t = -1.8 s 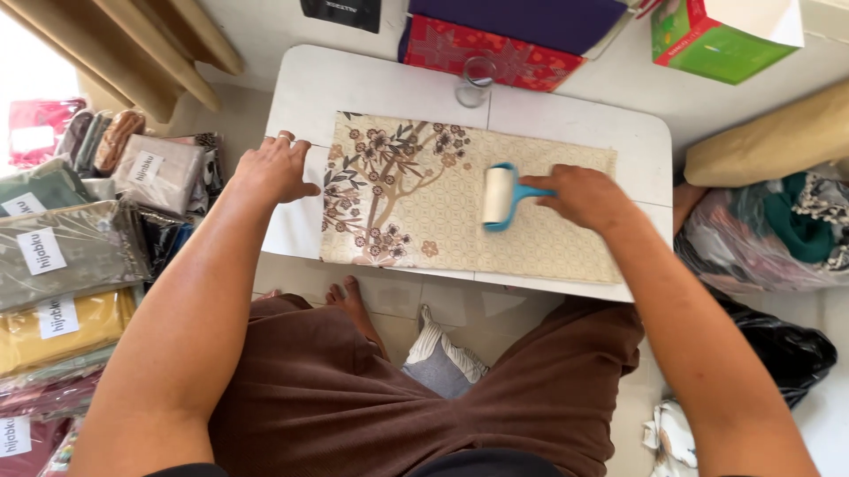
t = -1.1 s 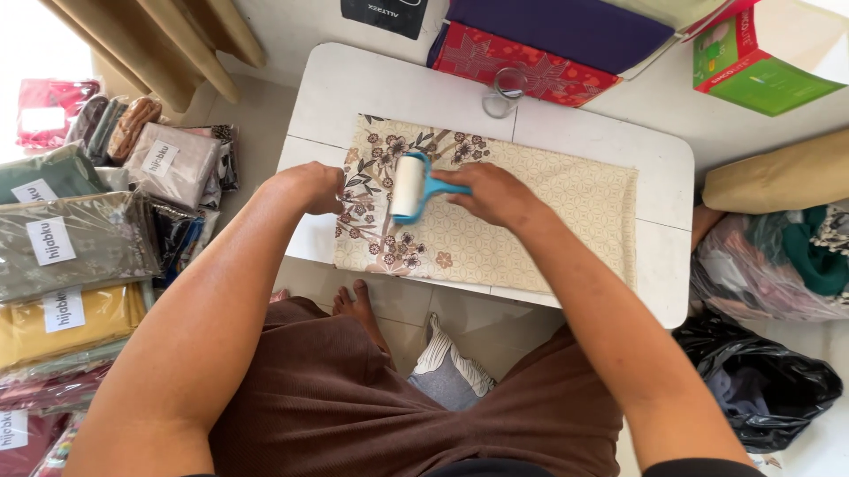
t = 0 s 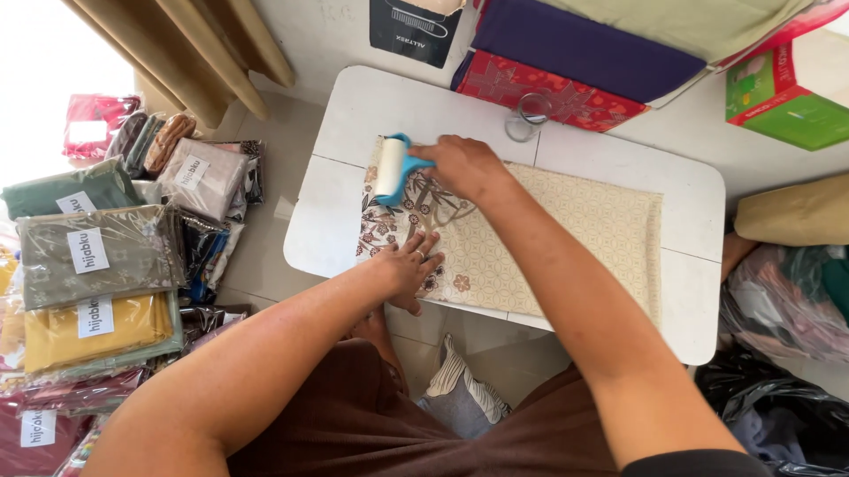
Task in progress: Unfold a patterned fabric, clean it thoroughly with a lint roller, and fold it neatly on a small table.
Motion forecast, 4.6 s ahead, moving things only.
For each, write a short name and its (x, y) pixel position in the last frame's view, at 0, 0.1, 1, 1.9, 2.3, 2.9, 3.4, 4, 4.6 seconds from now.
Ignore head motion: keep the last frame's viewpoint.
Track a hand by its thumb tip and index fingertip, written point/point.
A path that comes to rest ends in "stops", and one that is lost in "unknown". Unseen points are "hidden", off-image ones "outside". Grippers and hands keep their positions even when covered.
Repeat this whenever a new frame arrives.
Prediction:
cream floral patterned fabric: (515, 238) (517, 241) (501, 243) (493, 235) (503, 232) (504, 237) (502, 237) (515, 232) (515, 232)
blue-handled lint roller: (395, 168) (383, 167) (705, 238) (669, 260) (667, 350) (619, 205) (606, 288) (613, 301) (378, 253)
left hand: (418, 315)/(440, 254) (418, 314)/(439, 254) (432, 256)/(437, 225) (394, 236)/(400, 187) (390, 238)/(392, 195) (375, 234)/(370, 201) (381, 230)/(381, 200) (374, 226)/(366, 191) (365, 213)/(359, 180)
right hand: (430, 173)/(408, 154) (416, 171)/(395, 150) (719, 274)/(728, 246) (669, 293)/(682, 271) (674, 389)/(680, 361) (615, 234)/(627, 214) (609, 321)/(622, 297) (654, 322)/(638, 295) (406, 267)/(391, 248)

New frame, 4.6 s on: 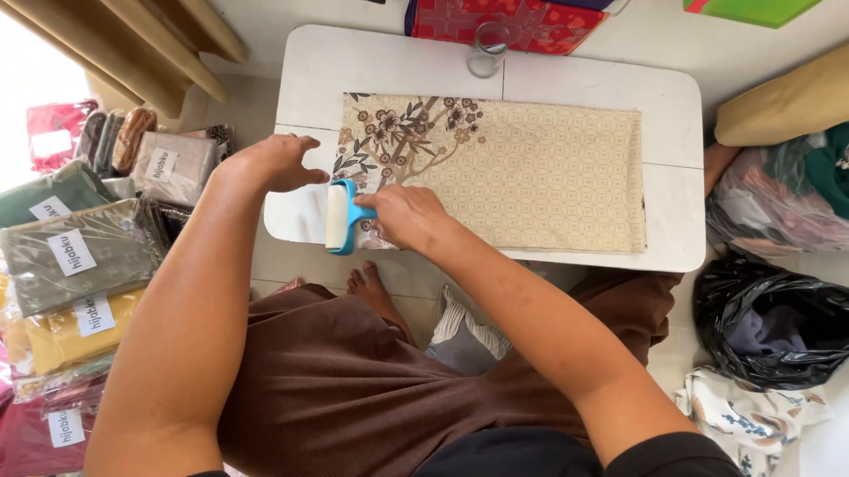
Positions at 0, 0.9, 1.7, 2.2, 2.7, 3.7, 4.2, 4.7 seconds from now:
cream floral patterned fabric: (488, 174) (488, 174) (464, 177) (467, 183) (469, 182) (464, 193) (459, 207) (462, 208)
blue-handled lint roller: (344, 216) (438, 162) (480, 134) (402, 116) (328, 105) outside outside outside
left hand: (322, 177)/(313, 146) (320, 177)/(311, 148) (323, 179)/(313, 150) (328, 185)/(315, 158) (332, 190)/(324, 172) (361, 158)/(365, 127) (349, 142)/(365, 105) (345, 135)/(341, 113)
right hand: (374, 226)/(357, 209) (484, 168)/(469, 153) (532, 150)/(520, 130) (447, 115)/(435, 105) (374, 123)/(362, 99) outside (603, 153)/(593, 115) (634, 147)/(633, 135)

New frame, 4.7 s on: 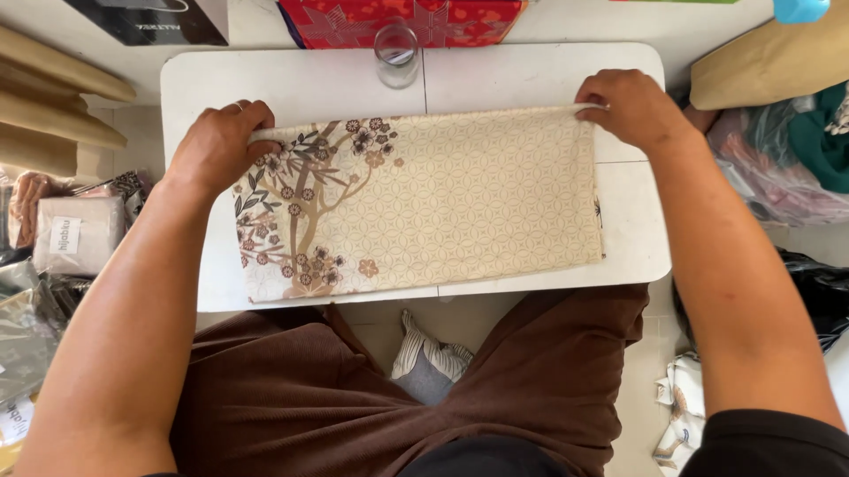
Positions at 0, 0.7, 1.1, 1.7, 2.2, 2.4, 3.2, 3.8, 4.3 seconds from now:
cream floral patterned fabric: (419, 201) (428, 223) (433, 230) (436, 220) (433, 202) (411, 222) (415, 193) (411, 193) (408, 195)
blue-handled lint roller: (797, 8) (797, 8) (797, 8) (797, 8) (797, 8) (797, 8) (507, 162) (599, 210) (470, 209)
left hand: (272, 151)/(263, 128) (285, 269)/(296, 266) (283, 255)/(291, 245) (306, 209)/(312, 187) (321, 188)/(328, 153) (345, 255)/(346, 205) (302, 221)/(312, 193) (285, 243)/(301, 211) (290, 238)/(316, 218)
right hand: (585, 117)/(583, 103) (603, 246)/(595, 241) (588, 235)/(588, 219) (576, 193)/(575, 177) (577, 174)/(576, 140) (594, 92)/(633, 73) (559, 134)/(548, 94) (637, 202)/(619, 179) (529, 188)/(512, 164)

